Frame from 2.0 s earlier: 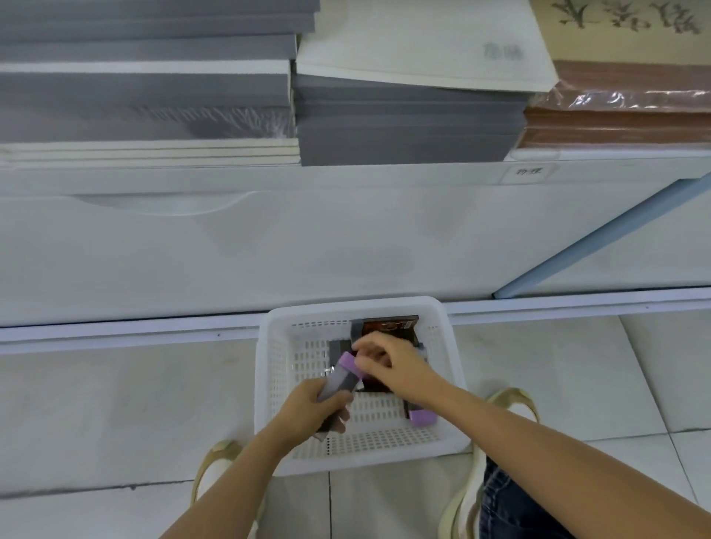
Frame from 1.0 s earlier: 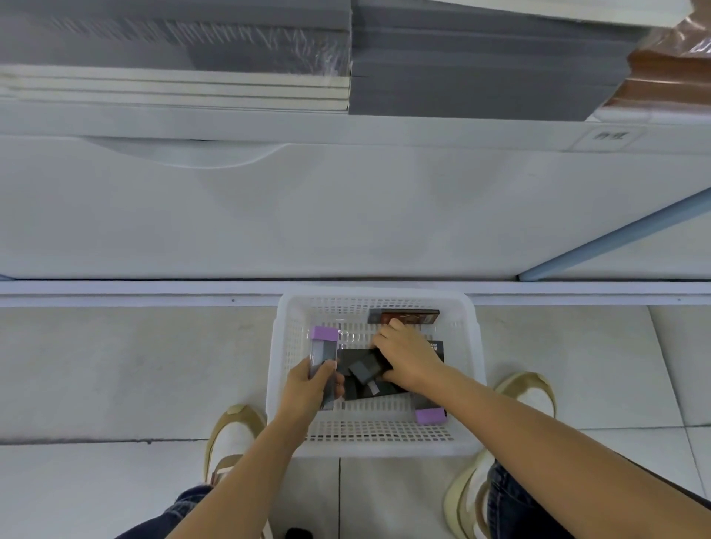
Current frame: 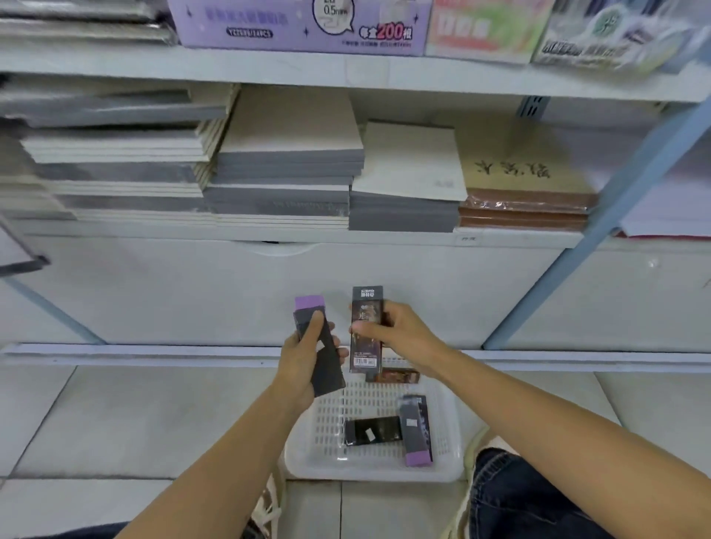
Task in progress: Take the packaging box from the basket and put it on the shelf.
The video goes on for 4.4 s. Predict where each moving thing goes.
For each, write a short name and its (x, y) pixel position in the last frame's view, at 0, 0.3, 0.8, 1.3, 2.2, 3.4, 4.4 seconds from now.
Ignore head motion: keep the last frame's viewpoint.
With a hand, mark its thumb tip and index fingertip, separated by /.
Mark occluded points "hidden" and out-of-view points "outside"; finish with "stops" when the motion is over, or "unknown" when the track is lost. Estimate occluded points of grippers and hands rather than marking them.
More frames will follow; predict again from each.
purple Kuromi pencil lead box: (312, 322) (323, 282) (269, 155) outside outside outside outside
black and violet holographic lead box: (321, 353) (323, 324) (253, 105) outside outside outside outside
black and brown holographic lead box: (367, 329) (366, 285) outside outside outside hidden outside
left hand: (325, 314)/(334, 329) (355, 294)/(351, 297) (296, 56)/(314, 79) outside outside outside outside
right hand: (355, 326)/(353, 313) (355, 269)/(356, 253) outside outside outside outside outside

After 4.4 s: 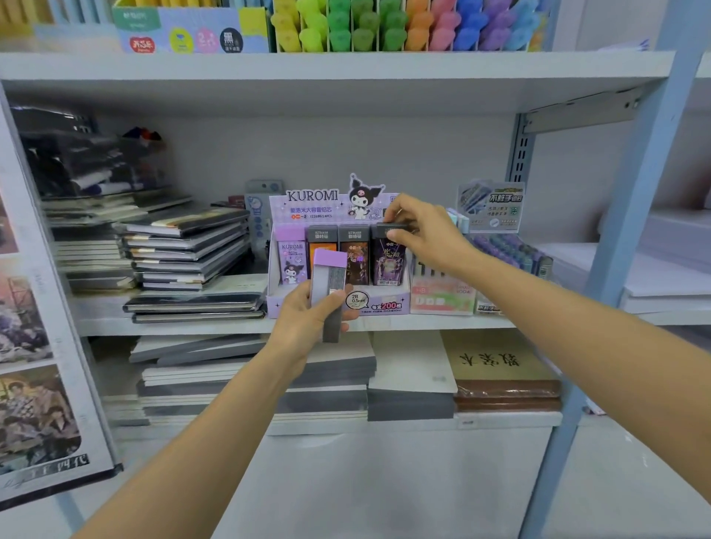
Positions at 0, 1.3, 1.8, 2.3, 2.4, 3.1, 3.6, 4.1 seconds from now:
purple Kuromi pencil lead box: (328, 289) (320, 278) (317, 239) (297, 255) (293, 254) (288, 256) stops
left hand: (341, 289)/(342, 282) (324, 294)/(325, 287) (290, 327)/(272, 277) (295, 349)/(290, 300) (293, 351)/(289, 301) (289, 351)/(290, 298) (288, 351)/(290, 298) (314, 367)/(318, 328)
right hand: (388, 233)/(387, 224) (316, 263)/(327, 255) (338, 225)/(333, 195) (305, 237)/(289, 220) (300, 234)/(281, 221) (290, 237)/(266, 221) (300, 242)/(292, 228) (367, 373)/(355, 373)

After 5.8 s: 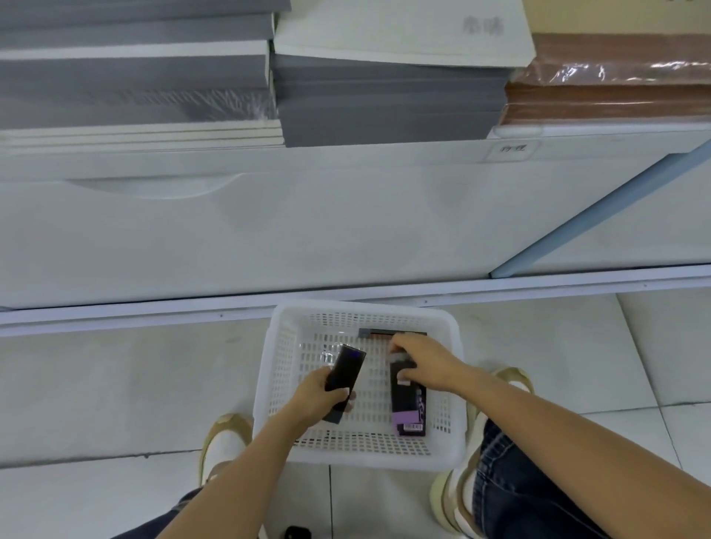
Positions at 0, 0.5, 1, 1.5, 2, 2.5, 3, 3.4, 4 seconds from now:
purple Kuromi pencil lead box: (404, 391) (383, 367) (359, 331) (357, 303) (247, 178) hidden hidden hidden hidden
black and pink holographic lead box: (343, 383) (353, 360) (335, 337) (247, 304) outside hidden hidden hidden hidden
black and red holographic lead box: (410, 402) (380, 394) (346, 365) (278, 319) (102, 209) hidden hidden hidden hidden
left hand: (346, 389)/(348, 377) (381, 371)/(372, 352) (375, 357)/(376, 341) (321, 318)/(317, 294) (162, 161)/(195, 147) unknown
right hand: (393, 375)/(389, 356) (379, 348)/(372, 326) (365, 306)/(354, 275) (376, 317)/(355, 238) (324, 170)/(259, 222) unknown

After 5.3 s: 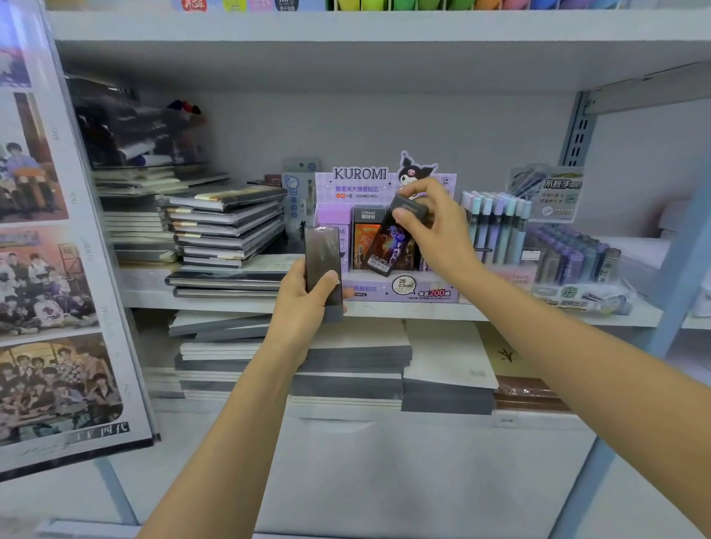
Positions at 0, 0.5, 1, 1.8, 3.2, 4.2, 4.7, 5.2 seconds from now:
black and pink holographic lead box: (323, 272) (320, 275) (320, 274) (370, 264) (409, 239) (402, 240) stops
black and red holographic lead box: (394, 236) (373, 236) stops
left hand: (331, 268)/(334, 257) (328, 272)/(331, 260) (328, 273)/(331, 263) (365, 273)/(354, 259) (374, 319)/(374, 277) (362, 389)/(381, 365) outside outside
right hand: (397, 211)/(400, 199) (382, 224)/(370, 200) (381, 225)/(370, 199) (401, 225)/(399, 203) (416, 224)/(415, 207) (404, 387)/(392, 392) outside outside

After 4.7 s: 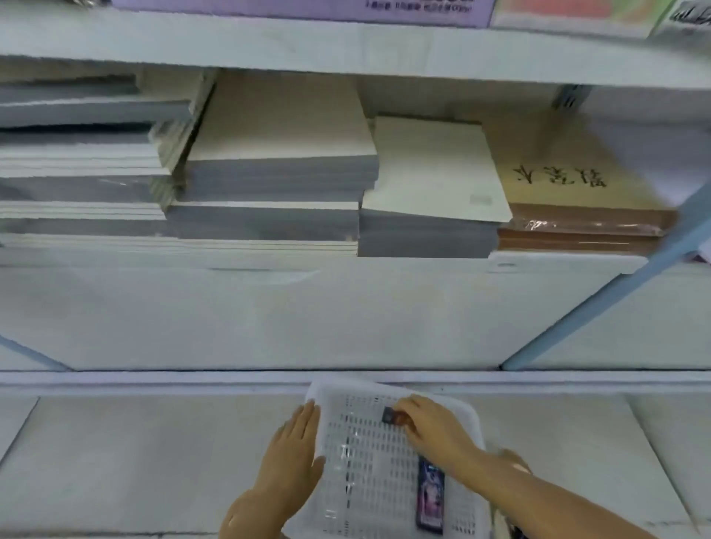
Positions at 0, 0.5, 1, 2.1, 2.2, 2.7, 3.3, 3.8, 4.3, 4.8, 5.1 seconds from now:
orange holographic lead box: (407, 419) (408, 430) (471, 410) (428, 381) (427, 371) (487, 284) hidden hidden outside outside hidden
black and blue-purple holographic lead box: (431, 493) (431, 493) (431, 493) (388, 424) (388, 412) (380, 314) outside outside outside outside outside
left hand: (325, 442)/(313, 394) (325, 448)/(322, 408) (402, 456)/(409, 433) (397, 386)/(399, 391) (420, 386)/(402, 374) (450, 288)/(416, 250) outside outside outside outside outside
right hand: (404, 418)/(392, 406) (420, 440)/(405, 423) (469, 398)/(466, 401) (434, 379)/(430, 361) (429, 366)/(427, 331) (462, 210)/(454, 168) unknown

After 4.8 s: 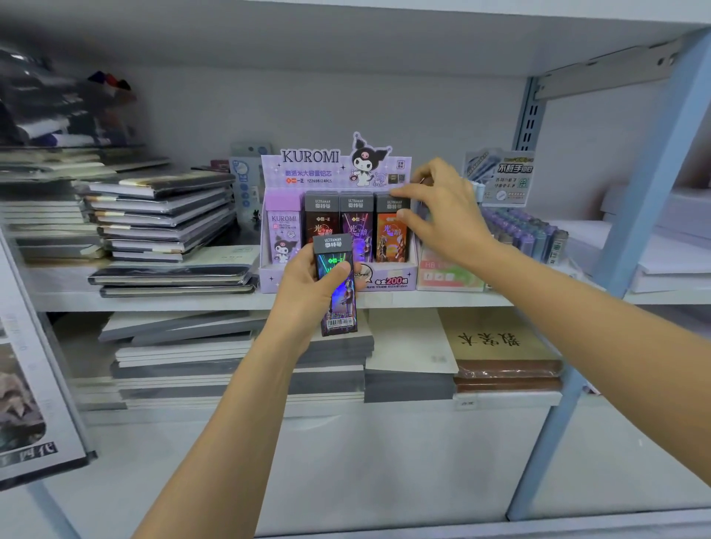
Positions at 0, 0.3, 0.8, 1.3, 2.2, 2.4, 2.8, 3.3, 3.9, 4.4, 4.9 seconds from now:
black and blue-purple holographic lead box: (336, 284) (354, 282) (408, 215) (400, 226) (397, 228) stops
left hand: (345, 263)/(347, 245) (366, 264)/(359, 246) (360, 295)/(358, 258) (358, 300)/(356, 261) (306, 215)/(289, 170) (307, 224)/(292, 191) (339, 211)/(325, 163) (377, 223)/(370, 180) (421, 274)/(396, 206) (433, 256)/(416, 205) (444, 253)/(411, 207)
right hand: (397, 210)/(393, 185) (361, 250)/(348, 230) (417, 188)/(410, 179) (401, 199)/(393, 182) (328, 212)/(325, 168) (324, 222)/(327, 183) (357, 207)/(368, 160) (438, 181)/(439, 137) (417, 194)/(420, 170) (507, 202)/(500, 187) (499, 220)/(485, 203)

